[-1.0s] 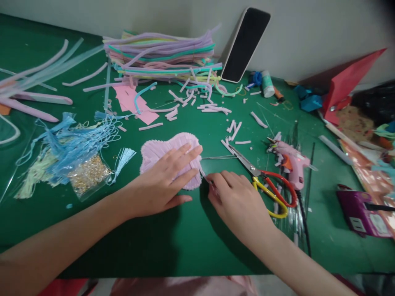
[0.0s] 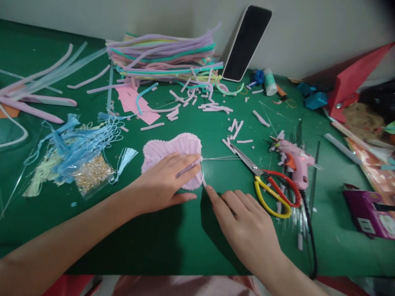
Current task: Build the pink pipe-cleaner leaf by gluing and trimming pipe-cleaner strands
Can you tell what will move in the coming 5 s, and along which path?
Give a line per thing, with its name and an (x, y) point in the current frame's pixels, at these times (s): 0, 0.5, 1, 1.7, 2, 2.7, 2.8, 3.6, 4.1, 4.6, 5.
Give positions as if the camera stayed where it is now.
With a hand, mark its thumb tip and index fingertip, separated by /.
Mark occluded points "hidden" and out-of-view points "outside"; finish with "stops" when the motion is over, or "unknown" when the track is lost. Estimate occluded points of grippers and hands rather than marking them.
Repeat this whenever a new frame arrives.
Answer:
short pink pipe-cleaner strand: hidden hidden (212, 177) (212, 176) (220, 171) (220, 193) (219, 192) (210, 161) (219, 168) (211, 160) (202, 159)
straight pink pipe-cleaner piece: (206, 185) (216, 213) (228, 215) stops
left hand: (195, 196)/(201, 170) (191, 194)/(202, 183) (185, 190)/(199, 180) (184, 193)/(200, 183) (185, 190)/(201, 180) (184, 190)/(198, 184) (184, 190)/(196, 186) (185, 190)/(197, 183) (185, 189)/(202, 176) (184, 188)/(200, 183) (185, 188)/(200, 182)
right hand: (222, 201)/(208, 189) (213, 200)/(204, 194) (203, 185)/(202, 189) (208, 188)/(206, 182) (207, 183)/(205, 183) (204, 187)/(201, 190) (204, 186)/(200, 189) (206, 178)/(202, 180) (206, 181)/(206, 189) (204, 180)/(206, 181) (202, 176)/(202, 176)

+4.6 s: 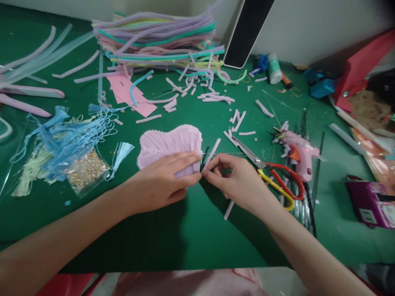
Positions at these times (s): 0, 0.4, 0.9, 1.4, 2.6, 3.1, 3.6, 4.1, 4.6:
pink pipe-cleaner leaf: (171, 152) (171, 152) (170, 152) (170, 151) (253, 92) (220, 113) (222, 118) (219, 121) (218, 121)
short pink pipe-cleaner strand: (212, 154) (203, 152) (203, 152) (196, 162) hidden hidden hidden hidden hidden
left hand: (184, 184)/(201, 177) (185, 183)/(200, 177) (181, 185)/(203, 179) (181, 183)/(202, 178) (213, 135)/(197, 112) (205, 135)/(197, 123) (207, 141)/(201, 129) (205, 141)/(199, 132) (202, 142)/(198, 129)
right hand: (205, 175)/(206, 175) (202, 171)/(203, 171) (202, 171)/(202, 170) (213, 155)/(210, 150) (244, 167)/(232, 172) (250, 164)/(240, 167) (251, 160)/(240, 163) (250, 162)/(239, 168) (243, 166)/(232, 169)

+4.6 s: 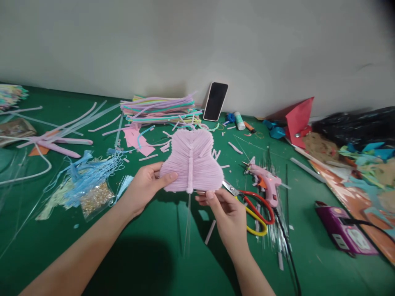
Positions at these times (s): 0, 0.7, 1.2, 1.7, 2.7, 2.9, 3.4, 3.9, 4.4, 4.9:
pink pipe-cleaner leaf: (191, 162) (194, 162) (193, 163) (191, 164) (211, 168) (213, 168) (217, 167) (212, 170) stops
left hand: (180, 175)/(181, 167) (182, 178)/(182, 166) (182, 178)/(183, 168) (181, 177)/(179, 170) (191, 189)/(189, 190) (192, 190)/(191, 190) (192, 190)/(191, 189) (198, 196)/(197, 198) (200, 198)/(198, 200) (202, 197)/(199, 198)
right hand: (207, 191)/(203, 194) (211, 191)/(208, 193) (211, 191)/(208, 195) (203, 194)/(195, 196) (203, 191)/(198, 198) (205, 193)/(201, 198) (211, 189)/(207, 188) stops

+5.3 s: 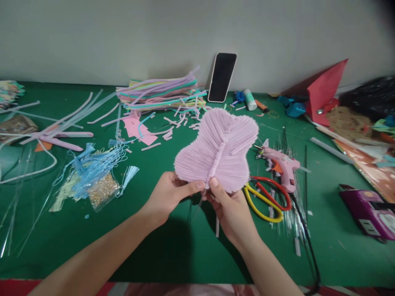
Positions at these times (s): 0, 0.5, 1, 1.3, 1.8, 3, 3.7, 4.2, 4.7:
pink pipe-cleaner leaf: (218, 152) (216, 151) (205, 156) (207, 156) (214, 150) (200, 174) (183, 185) (183, 187) (184, 198)
red and yellow scissors: (251, 183) (251, 183) (251, 183) (251, 183) (251, 183) (251, 183) (251, 183) (251, 182) (260, 186)
left hand: (209, 184)/(204, 187) (202, 177)/(201, 188) (206, 178)/(199, 188) (208, 182)/(201, 185) (205, 183)/(201, 184) (185, 166)/(170, 136) (176, 168)/(172, 154) (210, 184)/(210, 183) (209, 177)/(204, 180)
right hand: (211, 179)/(208, 179) (207, 184)/(205, 185) (201, 191)/(203, 198) (203, 193)/(202, 200) (215, 182)/(212, 186) (215, 201)/(208, 218) (265, 198)/(266, 186) (260, 197)/(253, 180) (260, 202)/(255, 185)

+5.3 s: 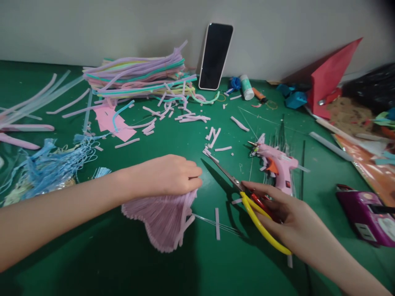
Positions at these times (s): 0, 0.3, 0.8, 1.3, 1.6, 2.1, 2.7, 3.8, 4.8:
red and yellow scissors: (244, 192) (247, 195) (250, 221) (249, 222) (246, 223) (244, 222) (242, 221) (254, 205) (228, 204)
left hand: (190, 180)/(188, 185) (189, 179)/(186, 187) (189, 185)/(187, 195) (195, 188)/(195, 183) (198, 187)/(191, 184) (194, 182)/(191, 190) (195, 184)/(194, 185) (186, 201)/(192, 189) (190, 231)/(194, 197)
right hand: (249, 207)/(242, 185) (257, 210)/(245, 188) (270, 234)/(248, 214) (268, 232)/(245, 213) (267, 231)/(243, 215) (261, 229)/(239, 212) (261, 228)/(239, 213) (266, 211)/(256, 195) (242, 210)/(229, 190)

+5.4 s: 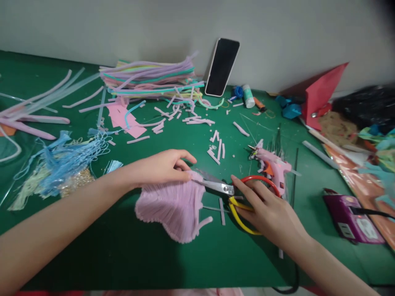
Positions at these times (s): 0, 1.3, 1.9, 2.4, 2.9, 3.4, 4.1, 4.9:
pink pipe-cleaner leaf: (172, 202) (181, 198) (178, 201) (176, 200) (168, 200) (174, 193) (187, 167) (207, 153)
red and yellow scissors: (233, 192) (239, 177) (238, 175) (248, 161) (223, 170) (226, 172) stops
left hand: (195, 176)/(197, 165) (194, 176)/(207, 170) (189, 175)/(205, 167) (188, 175)/(203, 170) (188, 183)/(200, 181) (189, 152)/(192, 144) (174, 148)/(187, 159) (180, 169)/(188, 180)
right hand: (239, 199)/(232, 176) (246, 177)/(243, 165) (247, 170)/(246, 169) (241, 166)/(253, 160) (223, 177)/(223, 177) (203, 178)/(215, 193) (222, 166)/(228, 187) (236, 160)/(238, 179)

